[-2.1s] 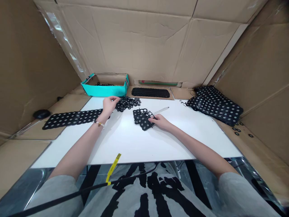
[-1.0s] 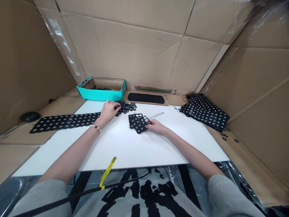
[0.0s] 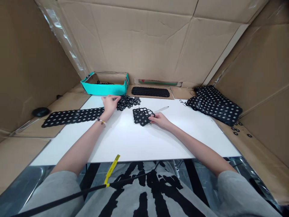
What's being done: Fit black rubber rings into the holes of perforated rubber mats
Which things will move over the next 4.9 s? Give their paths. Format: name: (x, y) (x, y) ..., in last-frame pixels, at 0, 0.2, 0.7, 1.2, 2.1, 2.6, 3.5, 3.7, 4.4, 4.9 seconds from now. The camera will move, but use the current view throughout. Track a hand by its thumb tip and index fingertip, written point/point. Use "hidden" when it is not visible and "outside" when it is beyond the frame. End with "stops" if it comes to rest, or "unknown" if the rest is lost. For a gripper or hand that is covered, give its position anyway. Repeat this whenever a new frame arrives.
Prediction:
left hand: (120, 97)/(121, 98) (118, 97)/(117, 94) (149, 121)/(148, 119) (148, 116)/(149, 117) (132, 102)/(134, 100) (148, 120)/(146, 118) (123, 96)/(124, 98) (122, 99)/(122, 100) (144, 110)/(143, 110) (122, 98)/(122, 98)
right hand: (148, 118)/(150, 122) (148, 118)/(150, 122) (148, 120)/(148, 122) (151, 119)/(153, 122) (149, 114)/(152, 117) (147, 118)/(149, 117) (148, 120)/(149, 121) (149, 119)/(152, 119) (150, 120)/(151, 116) (151, 122)/(151, 117)

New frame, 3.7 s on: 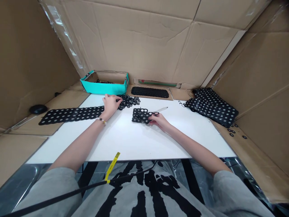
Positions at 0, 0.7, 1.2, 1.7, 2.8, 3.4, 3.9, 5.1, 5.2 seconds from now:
left hand: (122, 99)/(122, 99) (144, 110)/(143, 110) (122, 98)/(122, 97) (146, 117)/(144, 117) (146, 116)/(144, 117) (120, 97)/(120, 98) (138, 114)/(140, 108) (147, 125)/(147, 117) (148, 123)/(145, 118)
right hand: (148, 119)/(152, 119) (149, 121)/(150, 116) (150, 122)/(150, 117) (148, 122)/(147, 118) (151, 122)/(149, 118) stops

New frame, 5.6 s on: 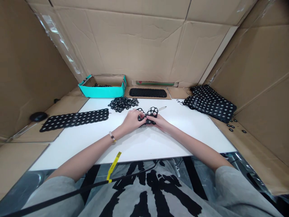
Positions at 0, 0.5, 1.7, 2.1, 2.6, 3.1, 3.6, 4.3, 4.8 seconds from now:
left hand: (146, 119)/(145, 120) (130, 105)/(132, 109) (120, 100)/(121, 101) (141, 116)/(141, 115) (147, 121)/(145, 121) (144, 115)/(144, 117) (129, 103)/(128, 97) (127, 97)/(142, 99) (147, 119)/(143, 119)
right hand: (146, 117)/(146, 117) (146, 118)/(149, 117) (153, 120)/(151, 115) (152, 119)/(149, 114) (146, 119)/(148, 117) (146, 117)/(146, 116) (151, 116)/(152, 114) (154, 118)/(154, 119) (152, 117)/(151, 114)

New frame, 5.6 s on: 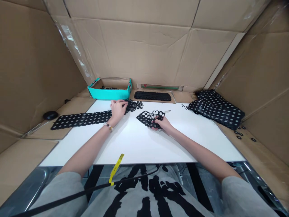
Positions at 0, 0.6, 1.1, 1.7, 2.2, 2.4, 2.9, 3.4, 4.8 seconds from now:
black perforated rubber mat: (150, 119) (154, 119) (154, 118) (148, 118) (154, 118) (153, 117) (153, 118) (154, 117) (157, 117)
left hand: (127, 103)/(128, 103) (152, 123)/(149, 123) (151, 123)/(150, 123) (130, 102)/(131, 101) (151, 122)/(147, 120) (149, 119)/(148, 116) (148, 121)/(147, 122) (128, 103)/(128, 105) (134, 107)/(135, 105)

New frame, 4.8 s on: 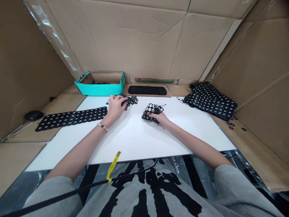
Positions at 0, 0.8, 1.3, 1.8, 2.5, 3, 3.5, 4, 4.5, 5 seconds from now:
black perforated rubber mat: (152, 113) (153, 112) (150, 113) (152, 112) (148, 112) (151, 112) (151, 112) (152, 114) (146, 111) (151, 113)
left hand: (127, 103)/(129, 101) (124, 101)/(124, 100) (144, 113)/(143, 115) unknown
right hand: (148, 115)/(151, 113) (149, 115)/(152, 114) (147, 116)/(149, 115) (149, 115)/(153, 115) (146, 115)/(151, 116) (147, 114)/(152, 116) (147, 116)/(154, 118) (147, 114)/(150, 115) (145, 115)/(147, 111) (146, 114)/(147, 113)

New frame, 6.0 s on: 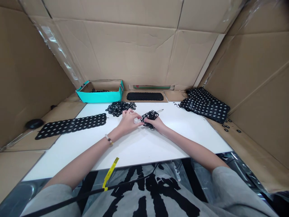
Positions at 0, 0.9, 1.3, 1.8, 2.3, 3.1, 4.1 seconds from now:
black perforated rubber mat: (149, 119) (147, 117) (148, 115) (147, 116) (147, 117) (152, 114) (163, 105)
left hand: (143, 122)/(141, 119) (135, 114)/(135, 111) (141, 117)/(140, 117) (121, 106)/(121, 104) (141, 117)/(141, 118) (144, 128)/(147, 125) (137, 119)/(139, 116)
right hand: (144, 120)/(146, 119) (145, 119)/(148, 118) (145, 121)/(149, 118) (145, 122)/(151, 118) (145, 121)/(147, 119) (153, 110)/(155, 111) (167, 99)/(164, 100)

